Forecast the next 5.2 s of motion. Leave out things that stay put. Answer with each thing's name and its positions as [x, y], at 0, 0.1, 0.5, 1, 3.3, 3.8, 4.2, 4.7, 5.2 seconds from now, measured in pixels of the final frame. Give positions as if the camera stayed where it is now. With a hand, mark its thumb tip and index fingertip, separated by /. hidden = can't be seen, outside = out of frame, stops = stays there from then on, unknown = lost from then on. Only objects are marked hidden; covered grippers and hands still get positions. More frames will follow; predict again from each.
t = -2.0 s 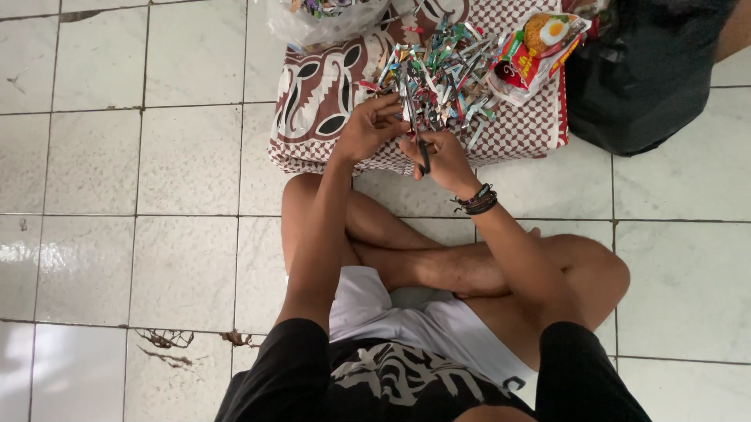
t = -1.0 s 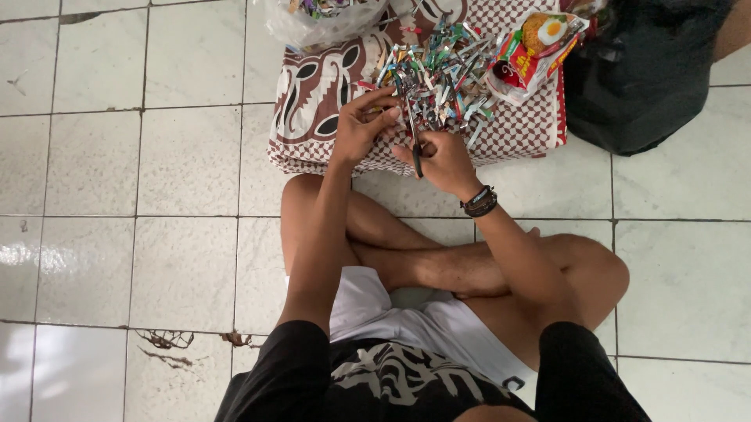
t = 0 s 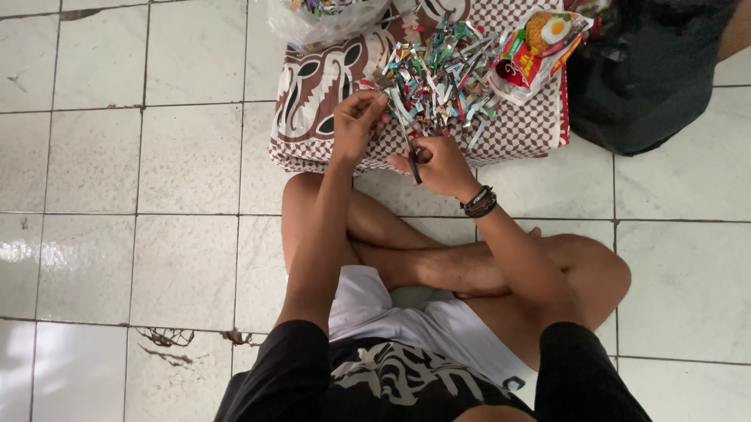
black-handled scissors: [408, 145] [410, 145] [410, 147] [411, 147] hidden [621, 238] [469, 196] [409, 167] [425, 144]
small foil wrapper piece: [388, 94] [389, 95] [386, 97] [387, 99] hidden hidden hidden [381, 102] [373, 97]
right hand: [391, 158]/[404, 168] [392, 162]/[398, 164] [397, 164]/[402, 163] [394, 164]/[403, 165] [670, 291]/[632, 265] [629, 238]/[610, 219] [460, 201]/[451, 200] [386, 178]/[393, 185] [393, 154]/[402, 143]

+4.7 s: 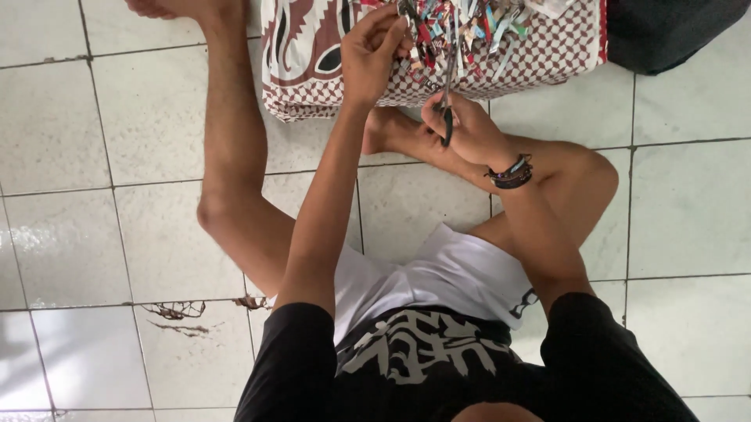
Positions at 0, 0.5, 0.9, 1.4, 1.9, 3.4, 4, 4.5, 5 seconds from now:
black-handled scissors: [446, 96] [463, 65] [469, 43] outside [392, 1] [554, 16] [554, 29] [549, 32] [549, 34]
small foil wrapper piece: [406, 14] [399, 6] [401, 2] [397, 7] [401, 14] outside hidden hidden hidden
left hand: [399, 26]/[402, 12] [394, 16]/[403, 16] [393, 21]/outside [392, 14]/[403, 8] [395, 14]/[405, 12] [406, 6]/outside outside outside [368, 19]/outside
right hand: [422, 111]/[425, 120] [428, 81]/[431, 67] [431, 56]/[438, 41] [416, 14]/outside [418, 3]/outside [534, 49]/[558, 21] [531, 61]/[571, 30] [525, 63]/[564, 43] [541, 65]/[561, 47]

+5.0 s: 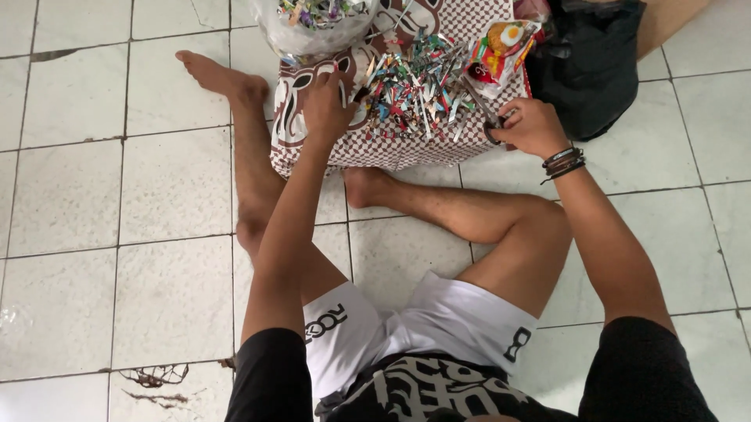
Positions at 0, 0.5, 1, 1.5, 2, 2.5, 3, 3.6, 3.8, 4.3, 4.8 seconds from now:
black-handled scissors: [488, 113] [487, 111] [482, 113] [482, 113] [459, 109] [429, 131] [430, 139] stops
small foil wrapper piece: hidden hidden hidden hidden [379, 53] [391, 65] [389, 69] [387, 65] [386, 65] [386, 70] [393, 66]
left hand: [355, 106]/[343, 82] [352, 94]/[350, 81] [353, 77]/[347, 68] [361, 64]/[359, 59] [381, 63]/[379, 52] [389, 73]/[390, 65] [393, 75]/[395, 76] [393, 73]/[395, 74] [390, 71]/[389, 80] [391, 77]/[392, 80] [399, 76]/[393, 73]
right hand: [486, 133]/[499, 121] [488, 130]/[496, 117] [484, 128]/[490, 112] [481, 130]/[489, 110] [457, 131]/[457, 114] [429, 145]/[418, 139] [426, 156]/[419, 149] [431, 151]/[424, 147] [431, 149]/[422, 143] [429, 154]/[424, 149] [430, 152]/[426, 142]

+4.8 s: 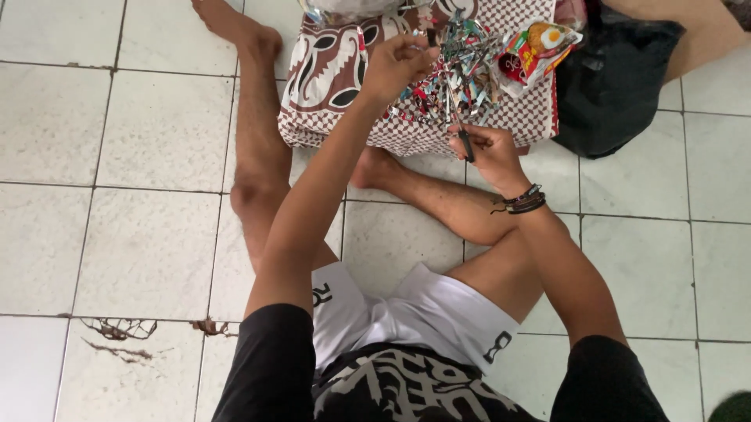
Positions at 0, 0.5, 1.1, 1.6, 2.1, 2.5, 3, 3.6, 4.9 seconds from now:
black-handled scissors: [460, 125] [458, 126] [457, 125] [454, 122] [454, 126] [456, 127] [460, 124] [468, 116] [484, 89]
small foil wrapper piece: [432, 39] [442, 78] [443, 68] [443, 65] [441, 75] [441, 82] [447, 90] [454, 109] hidden
left hand: [436, 51]/[429, 46] [440, 77]/[441, 72] [442, 76]/[437, 64] [442, 71]/[444, 67] [435, 76]/[441, 77] [437, 81]/[442, 84] [442, 89]/[446, 91] [453, 100]/[455, 101] [428, 92]/[422, 92]
right hand: [452, 139]/[449, 127] [447, 140]/[447, 124] [446, 139]/[449, 126] [443, 139]/[447, 125] [444, 138]/[446, 128] [446, 138]/[446, 130] [447, 136]/[448, 128] [460, 128]/[458, 127] [475, 94]/[469, 102]

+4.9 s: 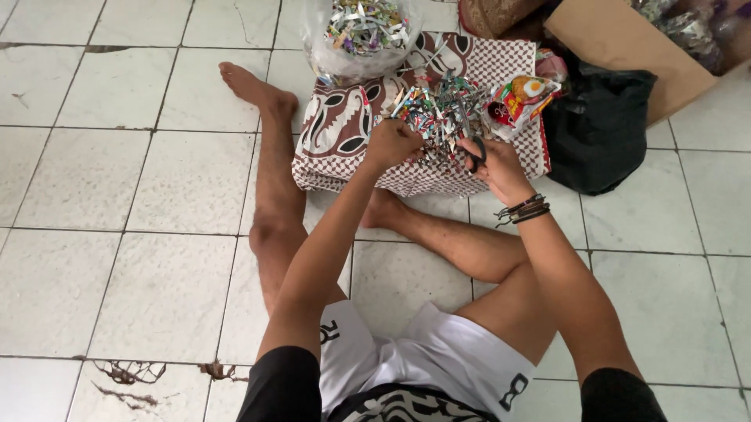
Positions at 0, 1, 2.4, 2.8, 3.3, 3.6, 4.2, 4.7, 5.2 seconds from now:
black-handled scissors: [469, 135] [515, 113] [529, 85] [544, 83] [547, 113] [533, 126] [439, 167] [442, 164] [439, 153]
instant noodle packet with egg picture: [523, 98] [525, 93] [485, 78] [505, 88] [507, 100] [512, 97] [509, 89] stops
red and black Kapal Api coffee sachet: [499, 113] [499, 113] [457, 104] [455, 102] [424, 103] [433, 102] [428, 107] [432, 100] [426, 90]
left hand: [422, 141]/[418, 141] [424, 130]/[422, 107] [442, 102]/[432, 86] [430, 101]/[427, 85] [411, 84]/[415, 74] [422, 79]/[423, 71] [422, 83]/[420, 76] [424, 74]/[424, 69] [413, 62]/[408, 62]
right hand: [462, 139]/[458, 147] [508, 124]/[532, 98] [504, 84]/[536, 80] [521, 91]/[554, 89] [525, 118]/[556, 109] [508, 131]/[536, 119] [429, 168]/[423, 174] [428, 164]/[423, 172] [424, 156]/[421, 160]

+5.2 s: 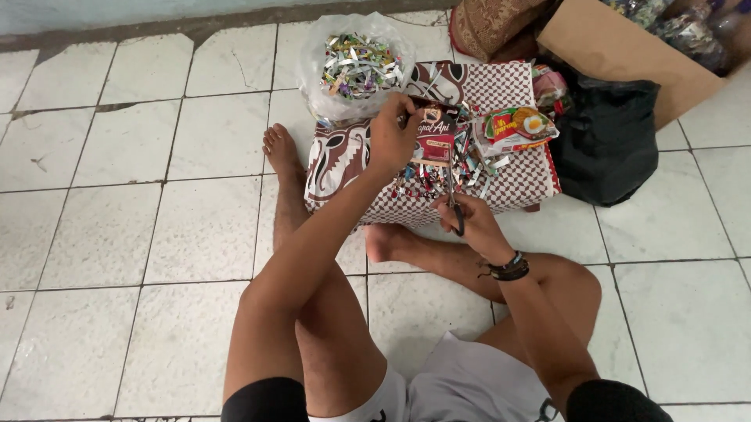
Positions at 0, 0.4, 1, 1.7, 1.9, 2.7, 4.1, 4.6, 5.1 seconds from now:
black-handled scissors: [452, 198] [451, 192] [452, 191] [452, 193] [454, 191] [458, 193] [463, 179] [463, 175] [463, 166]
left hand: [417, 111]/[412, 111] [433, 142]/[433, 120] [438, 150]/[437, 112] [446, 155]/[441, 101] [444, 156]/[440, 95] [448, 158]/[439, 92] [449, 174]/[448, 106] stops
right hand: [437, 203]/[434, 205] [434, 198]/[432, 200] [433, 195]/[433, 201] [436, 195]/[435, 207] [440, 193]/[436, 208] [443, 195]/[441, 210] [458, 181]/[447, 200] [457, 170]/[448, 197] [459, 162]/[452, 191]

